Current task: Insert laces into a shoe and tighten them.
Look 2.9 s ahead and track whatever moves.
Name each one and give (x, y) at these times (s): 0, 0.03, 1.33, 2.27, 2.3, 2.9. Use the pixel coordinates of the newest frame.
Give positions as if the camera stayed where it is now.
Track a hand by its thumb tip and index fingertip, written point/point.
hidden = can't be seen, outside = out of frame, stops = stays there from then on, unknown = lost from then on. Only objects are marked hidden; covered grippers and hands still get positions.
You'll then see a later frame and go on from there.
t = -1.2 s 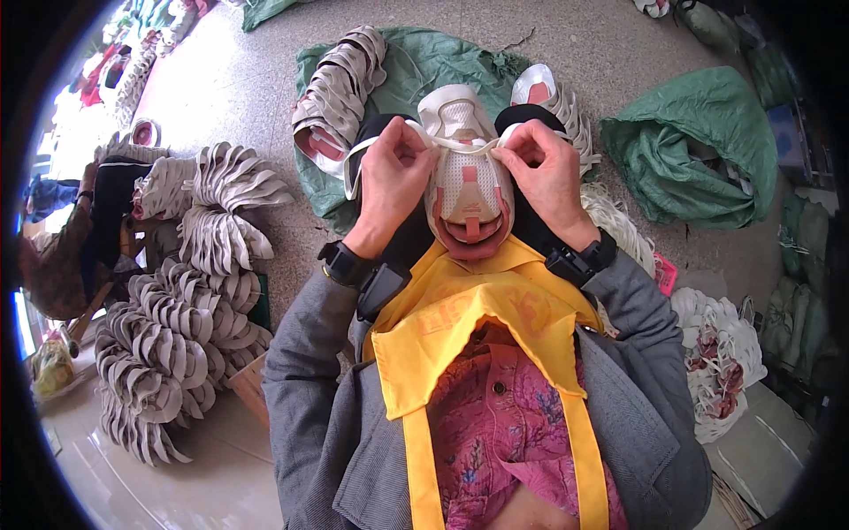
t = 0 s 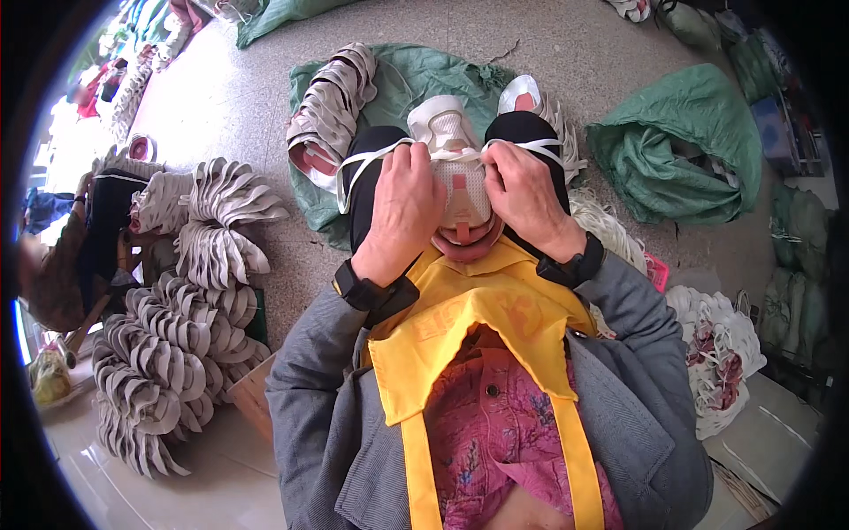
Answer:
white shoelace: (456, 155) (456, 155) (438, 156) (434, 155) (435, 156) (456, 154)
right hand: (492, 172)/(489, 159) (492, 171)/(488, 158) (454, 177)/(459, 167) (445, 166)/(451, 162) (448, 167)/(453, 162) (489, 175)/(495, 176)

